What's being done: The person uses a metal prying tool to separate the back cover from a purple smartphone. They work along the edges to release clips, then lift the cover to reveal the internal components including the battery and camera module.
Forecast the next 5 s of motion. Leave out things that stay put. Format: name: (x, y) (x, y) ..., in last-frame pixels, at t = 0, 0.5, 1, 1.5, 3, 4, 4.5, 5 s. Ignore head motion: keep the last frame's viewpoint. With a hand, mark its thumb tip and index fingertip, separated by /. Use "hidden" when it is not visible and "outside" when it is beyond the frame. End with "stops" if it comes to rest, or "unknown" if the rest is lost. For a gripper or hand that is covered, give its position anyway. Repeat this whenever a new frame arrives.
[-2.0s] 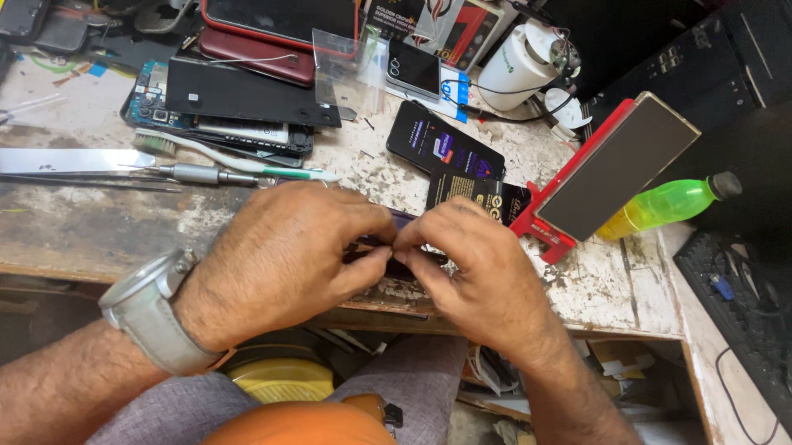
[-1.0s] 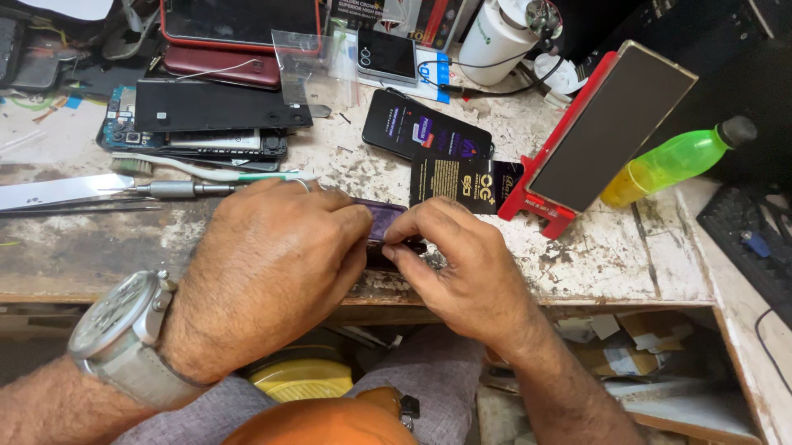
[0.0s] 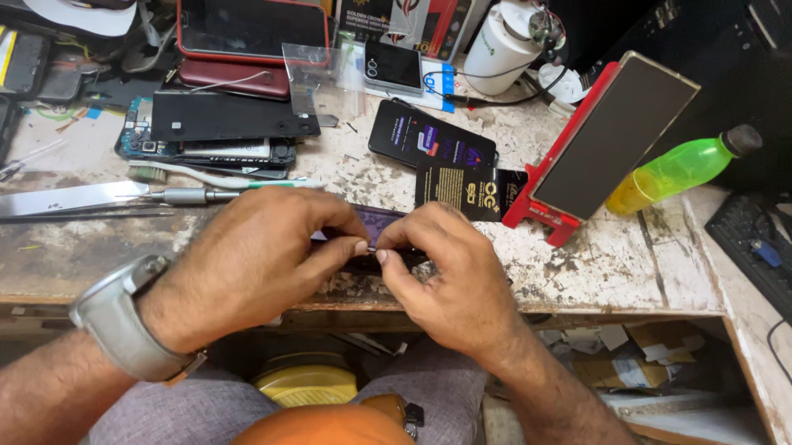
smartphone body with exposed battery: (364, 256) (364, 255) (362, 257) (366, 255) (360, 248) (329, 224) (295, 181) (341, 181)
purple phone back cover: (369, 224) (369, 224) (369, 224) (369, 224) (369, 224) (317, 259) (276, 204) (282, 210)
left hand: (358, 250)/(361, 232) (366, 244)/(354, 237) (365, 250)/(353, 238) (366, 246)/(353, 235) (352, 235)/(351, 223) (239, 309)/(197, 279) (304, 219)/(260, 177) (290, 251)/(264, 197)
right hand: (388, 254)/(387, 244) (393, 259)/(392, 245) (391, 257)/(390, 244) (392, 261)/(392, 245) (383, 249)/(385, 236) (385, 211)/(383, 201) (363, 200)/(363, 188) (401, 191)/(401, 185)

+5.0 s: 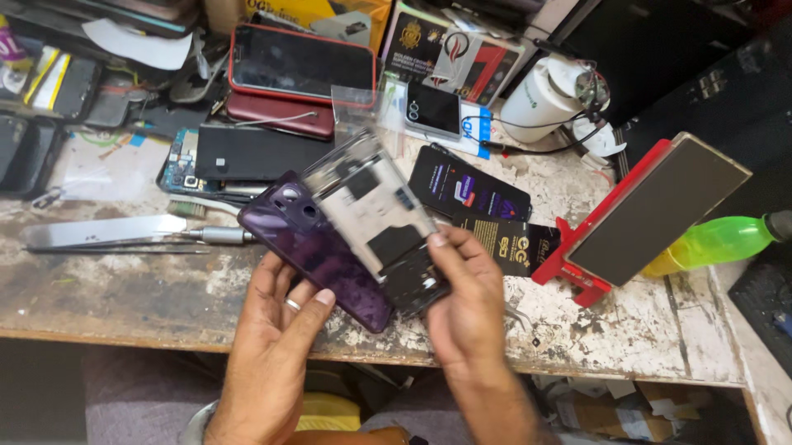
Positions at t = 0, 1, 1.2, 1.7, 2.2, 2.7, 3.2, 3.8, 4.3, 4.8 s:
smartphone body with exposed battery: (377, 225) (323, 228) (341, 210) (365, 165) (359, 157) (361, 162) (364, 173) (366, 159) (360, 163) (359, 149)
purple phone back cover: (317, 253) (350, 282) stops
left hand: (325, 301)/(300, 239) (338, 231)/(311, 190) (354, 213)/(339, 169) (376, 165)/(376, 129) (368, 162)/(357, 129) (369, 165)/(363, 135) (370, 159)/(378, 141) (376, 171)/(365, 126) (368, 165)/(363, 131) (372, 163)/(358, 113)
right hand: (438, 241)/(438, 233) (385, 260)/(377, 249) (404, 257)/(391, 250) (405, 214)/(399, 214) (397, 207)/(394, 210) (399, 209)/(396, 212) (405, 201)/(398, 204) (398, 212)/(399, 214) (405, 199)/(403, 203) (401, 202)/(402, 207)

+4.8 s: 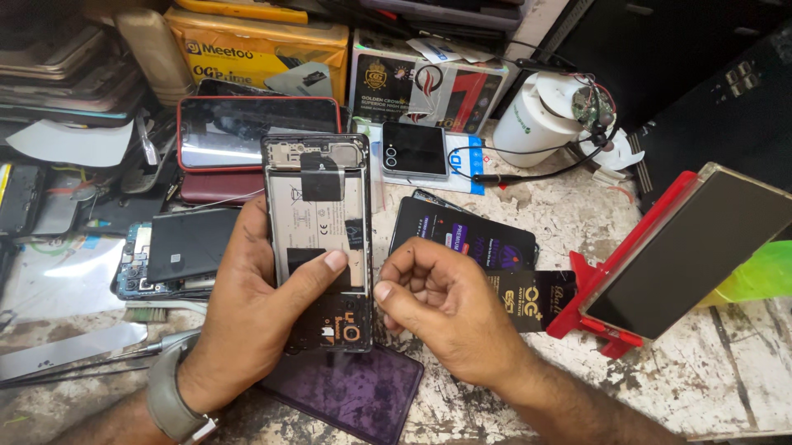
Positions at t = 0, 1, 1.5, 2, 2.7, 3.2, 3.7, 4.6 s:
smartphone body with exposed battery: (319, 242) (314, 253) (319, 257) (322, 262) (324, 258) (309, 258) (305, 250) (311, 246)
left hand: (336, 258)/(314, 196) (327, 258)/(309, 205) (326, 261)/(315, 216) (329, 265)/(321, 218) (331, 267)/(314, 214) (320, 259)/(308, 211) (310, 250)/(301, 203) (317, 253)/(309, 201)
right hand: (380, 291)/(383, 293) (382, 291)/(383, 270) (384, 296)/(386, 275) (386, 301)/(388, 281) (384, 299)/(386, 281) (384, 284)/(375, 265) (396, 269)/(393, 258) (382, 277)/(382, 256)

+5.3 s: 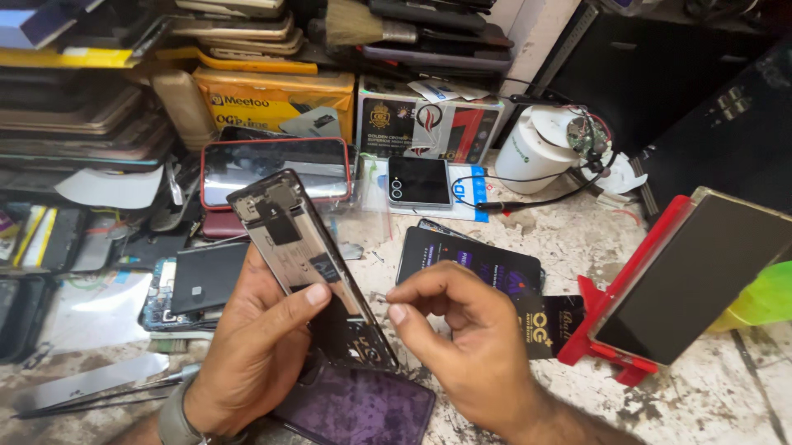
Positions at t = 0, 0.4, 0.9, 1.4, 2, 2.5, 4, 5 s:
smartphone body with exposed battery: (312, 269) (307, 280) (304, 284) (314, 280) (318, 280) (319, 288) (332, 299) (330, 299)
left hand: (320, 291)/(310, 223) (315, 304)/(306, 239) (315, 309)/(307, 257) (320, 297)/(314, 225) (320, 293)/(314, 235) (321, 297)/(316, 236) (334, 304)/(329, 260) (334, 306)/(327, 260)
right hand: (398, 314)/(396, 299) (395, 339)/(402, 320) (386, 357)/(391, 340) (382, 338)/(382, 325) (392, 329)/(395, 300) (396, 325)/(399, 304) (395, 333)/(397, 324) (393, 335)/(396, 329)

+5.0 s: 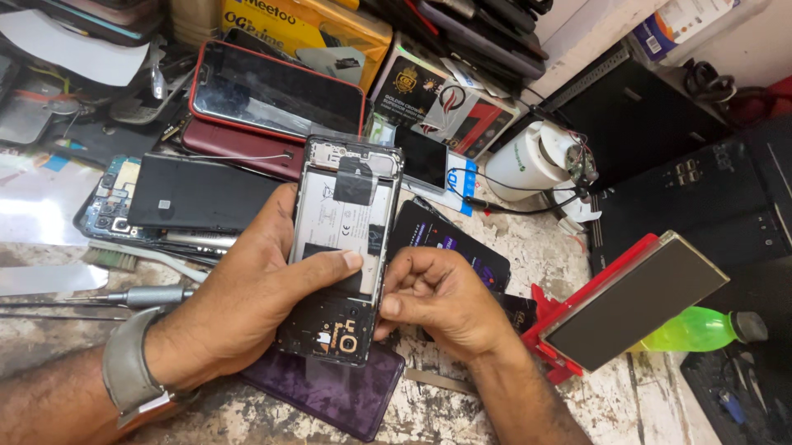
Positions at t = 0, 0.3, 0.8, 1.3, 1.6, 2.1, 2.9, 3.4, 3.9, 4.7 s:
smartphone body with exposed battery: (340, 250) (340, 251) (336, 244) (337, 231) (339, 231) (259, 159) (279, 171) (278, 176) (267, 167) (271, 162)
left hand: (348, 258)/(342, 208) (347, 257)/(339, 212) (347, 256)/(336, 209) (350, 251)/(333, 201) (350, 250)/(331, 195) (283, 183)/(254, 132) (300, 194)/(277, 140) (304, 193)/(277, 132) (295, 190)/(266, 126) (303, 190)/(272, 129)
right hand: (387, 300)/(388, 294) (386, 298)/(386, 294) (385, 294)/(385, 292) (380, 289)/(381, 288) (386, 286)/(389, 288) (440, 253)/(441, 249) (442, 249)/(442, 247) (398, 280)/(399, 280) (368, 314)/(369, 302) (363, 271)/(370, 266)

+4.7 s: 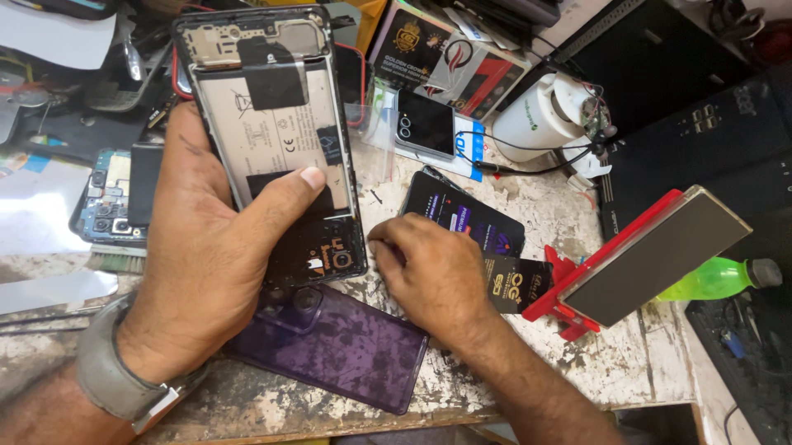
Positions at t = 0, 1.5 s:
smartphone body with exposed battery: (270, 143) (289, 156)
left hand: (308, 171)/(267, 105) (321, 188)/(279, 113)
right hand: (372, 248)/(378, 243) (398, 300)/(398, 295)

